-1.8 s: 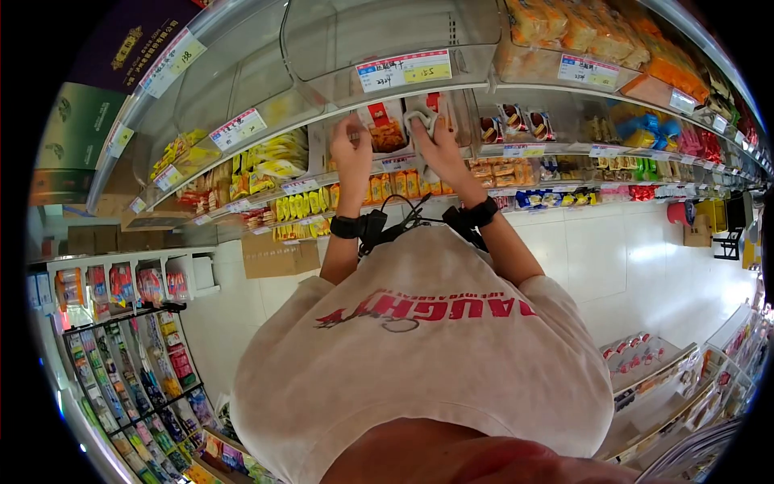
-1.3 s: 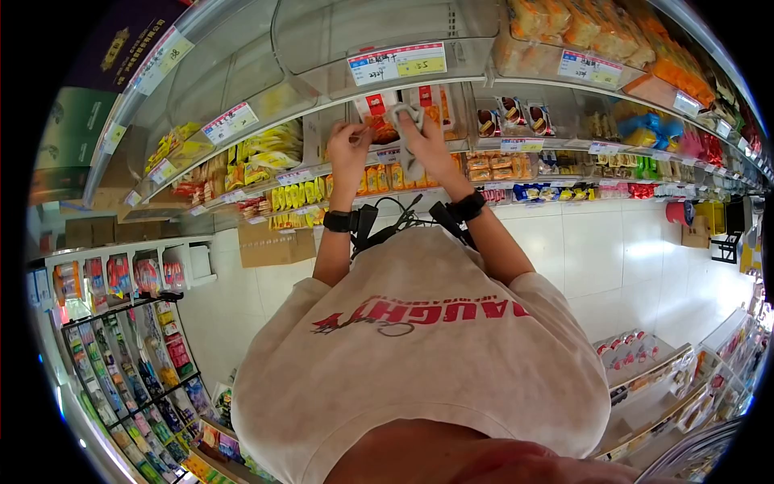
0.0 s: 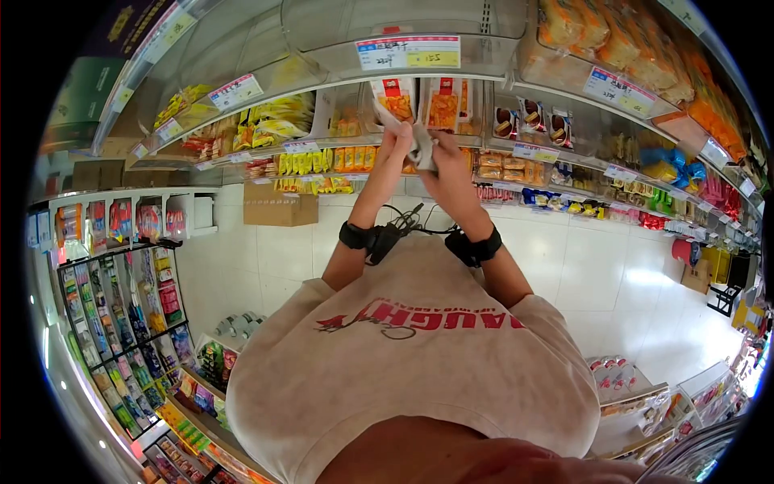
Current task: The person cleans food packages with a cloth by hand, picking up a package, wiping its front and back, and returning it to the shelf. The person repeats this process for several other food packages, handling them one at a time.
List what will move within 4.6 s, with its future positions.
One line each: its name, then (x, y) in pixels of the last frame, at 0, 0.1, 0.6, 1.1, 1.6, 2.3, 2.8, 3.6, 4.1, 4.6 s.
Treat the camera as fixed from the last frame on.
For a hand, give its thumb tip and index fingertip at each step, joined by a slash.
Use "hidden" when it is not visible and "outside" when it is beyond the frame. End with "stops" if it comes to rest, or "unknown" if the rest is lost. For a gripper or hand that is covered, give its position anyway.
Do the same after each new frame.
grey cleaning cloth: (421, 148) (409, 152) (347, 138) (319, 180) (313, 185) (372, 169) (377, 161) (455, 178) (372, 214) (399, 195)
white and orange snack packet with red label: (394, 126) (381, 130) (323, 138) (280, 162) (278, 167) (336, 140) (346, 146) (364, 157) (343, 143) (389, 145)
left hand: (405, 127)/(412, 119) (391, 124)/(408, 122) (333, 142)/(345, 129) (269, 155)/(285, 150) (271, 162)/(286, 159) (339, 160)/(363, 143) (357, 156)/(363, 144) (345, 150)/(373, 145) (328, 136)/(351, 126) (388, 170)/(395, 163)
right hand: (418, 163)/(422, 144) (399, 167)/(408, 147) (333, 159)/(353, 128) (307, 188)/(318, 171) (305, 181)/(316, 165) (372, 182)/(377, 164) (375, 175)/(388, 154) (442, 180)/(458, 167) (382, 241)/(371, 226) (397, 199)/(410, 177)

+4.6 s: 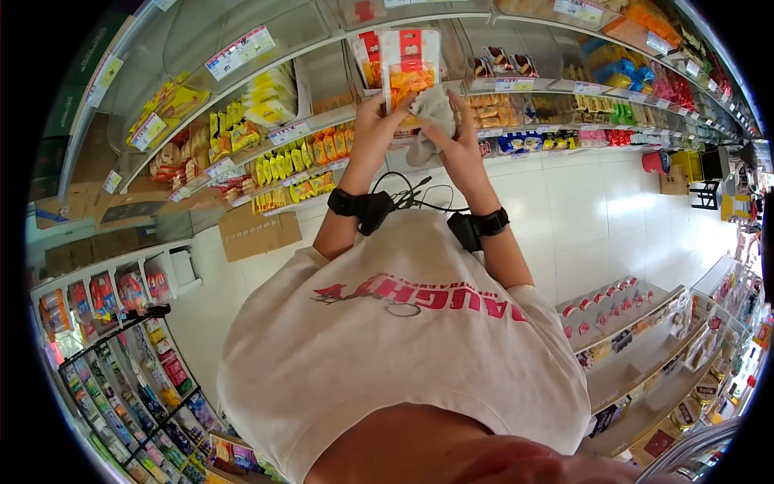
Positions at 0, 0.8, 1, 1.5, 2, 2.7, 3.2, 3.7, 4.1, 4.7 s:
grey cleaning cloth: (431, 119) (470, 89) (458, 96) (429, 90) (451, 105) (382, 97) (363, 144) (407, 126) (457, 90) (440, 50)
white and orange snack packet with red label: (410, 75) (431, 119) (421, 102) (410, 83) (424, 124) (378, 90) (359, 116) (387, 107) (418, 75) (417, 54)
left hand: (409, 104)/(412, 99) (429, 126)/(425, 130) (423, 110)/(418, 111) (400, 84)/(422, 92) (424, 121)/(432, 121) (361, 93)/(387, 101) (322, 126)/(332, 128) (354, 114)/(363, 113) (415, 88)/(415, 89) (369, 47)/(358, 35)
right hand: (433, 118)/(434, 103) (466, 83)/(458, 87) (460, 87)/(453, 90) (417, 109)/(424, 80) (446, 83)/(440, 89) (376, 128)/(373, 93) (348, 111)/(354, 115) (394, 106)/(399, 104) (455, 85)/(463, 78) (445, 35)/(442, 32)

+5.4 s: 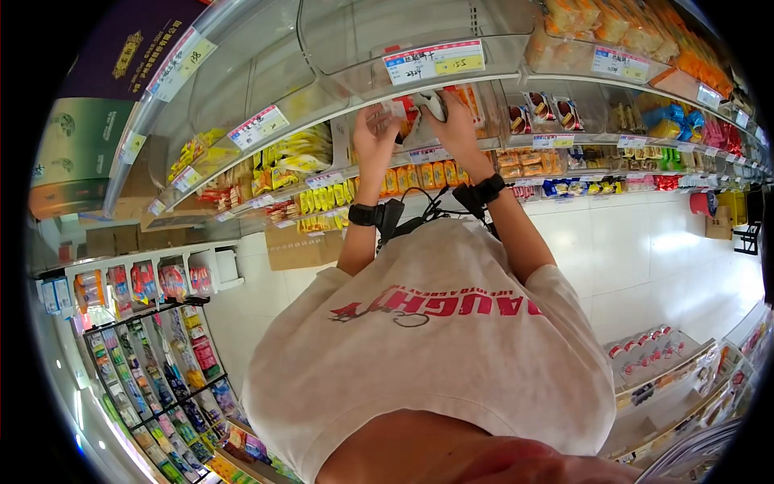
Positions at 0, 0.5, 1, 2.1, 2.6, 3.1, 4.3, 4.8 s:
grey cleaning cloth: (431, 105) (456, 125) (365, 154) (377, 180) (393, 204) (401, 225) (444, 206) (436, 210)
white and orange snack packet with red label: (398, 116) (398, 143) (368, 184) (374, 172) (375, 159) (382, 174) (431, 169) (436, 176)
left hand: (397, 121)/(379, 104) (375, 134)/(373, 132) (346, 171)/(346, 168) (339, 187)/(346, 171) (341, 176)/(365, 179) (342, 178)/(365, 177) (405, 191)/(377, 160) (407, 205)/(422, 204)
right hand: (424, 108)/(434, 90) (463, 109)/(459, 99) (349, 164)/(355, 156) (371, 198)/(372, 166) (385, 197)/(392, 183) (389, 219)/(394, 203) (431, 187)/(439, 175) (429, 188)/(439, 162)

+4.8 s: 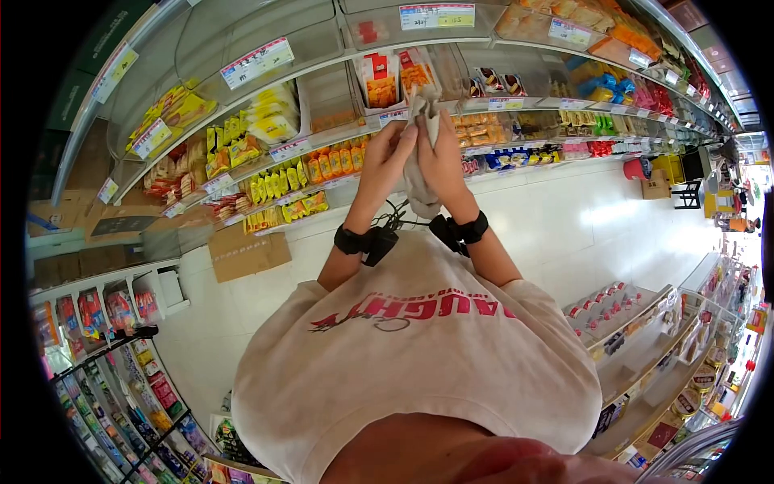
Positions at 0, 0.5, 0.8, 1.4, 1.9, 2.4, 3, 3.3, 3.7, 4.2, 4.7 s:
grey cleaning cloth: (422, 151) (420, 147) (385, 167) (377, 148) (400, 147) (423, 95) (455, 87) (442, 91) (412, 104) (390, 107) (378, 150)
white and orange snack packet with red label: (414, 127) (405, 131) (379, 129) (355, 153) (402, 164) (414, 121) (413, 85) (420, 80) stops
left hand: (413, 128)/(419, 134) (398, 134)/(405, 135) (353, 124)/(364, 122) (310, 143)/(323, 142) (367, 157)/(374, 146) (413, 93)/(423, 94) (438, 64)/(430, 67) (431, 98)/(422, 101) (396, 115)/(392, 105) (362, 142)/(355, 118) (353, 141)/(360, 130)
right hand: (416, 130)/(423, 108) (421, 117)/(417, 117) (378, 153)/(381, 141) (380, 130)/(377, 130) (388, 130)/(387, 135) (427, 114)/(426, 82) (456, 95)/(458, 77) (457, 82)/(447, 80) (432, 96)/(429, 87) (409, 108)/(411, 92) (413, 117)/(395, 117)

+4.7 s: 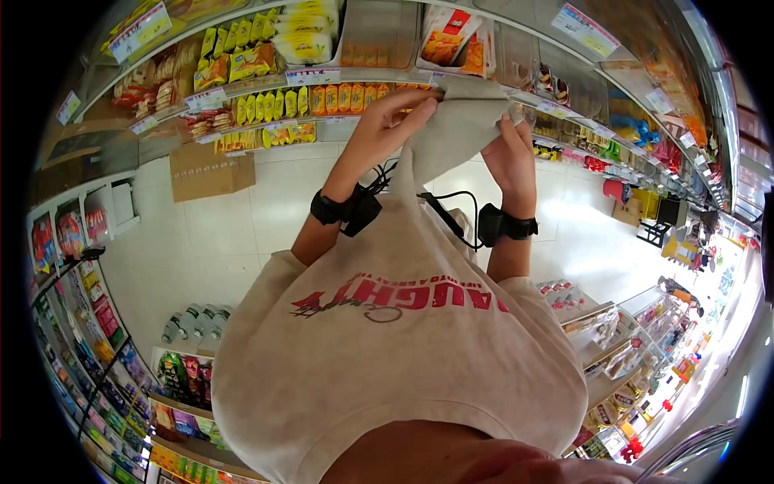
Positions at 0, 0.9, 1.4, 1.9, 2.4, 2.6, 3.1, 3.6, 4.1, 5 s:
grey cleaning cloth: (453, 129) (491, 106) (440, 106) (450, 95) (508, 51) (489, 38) (492, 37) (496, 43) (510, 51) (513, 72)
white and orange snack packet with red label: (447, 36) (447, 36) (447, 36) (447, 36) (447, 36) (447, 36) (453, 39) (455, 43) (459, 50) (467, 79)
left hand: (432, 108)/(437, 96) (404, 107)/(405, 97) (400, 75)/(445, 81) (434, 89)/(437, 80) (452, 34)/(442, 16) (449, 31)/(434, 9) (448, 32)/(434, 8) (457, 32)/(439, 10) (461, 44)/(445, 30) (474, 49)/(468, 40)
right hand: (505, 110)/(485, 101) (502, 99)/(507, 89) (461, 136)/(465, 120) (486, 80)/(475, 77) (500, 39)/(507, 33) (477, 31)/(484, 27) (486, 35)/(493, 30) (492, 44)/(492, 39) (506, 54)/(503, 43) (499, 77)/(496, 67)

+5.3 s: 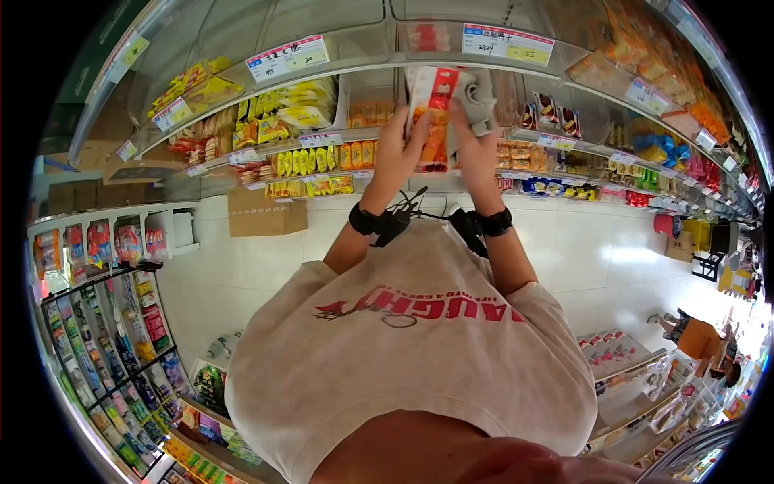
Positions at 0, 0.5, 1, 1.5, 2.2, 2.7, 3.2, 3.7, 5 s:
grey cleaning cloth: (476, 103) (431, 120) (439, 102) (456, 115) (422, 131) (412, 134) (428, 129) (419, 140) (470, 114)
white and orange snack packet with red label: (433, 119) (410, 108) (412, 123) (419, 113) (413, 107) (373, 113) (374, 111) (394, 151) (476, 99)
left hand: (429, 120)/(423, 119) (413, 117)/(408, 106) (405, 122)/(412, 127) (413, 123)/(402, 129) (413, 110)/(426, 113) (379, 120)/(384, 118) (368, 134)/(375, 133) (373, 182)/(374, 183) (446, 94)/(453, 95)
right hand: (452, 106)/(454, 101) (423, 142)/(427, 109) (422, 111)/(418, 105) (435, 117)/(438, 107) (413, 153)/(418, 127) (401, 145)/(414, 123) (418, 125)/(419, 121) (402, 127)/(404, 119) (459, 129)/(468, 109)

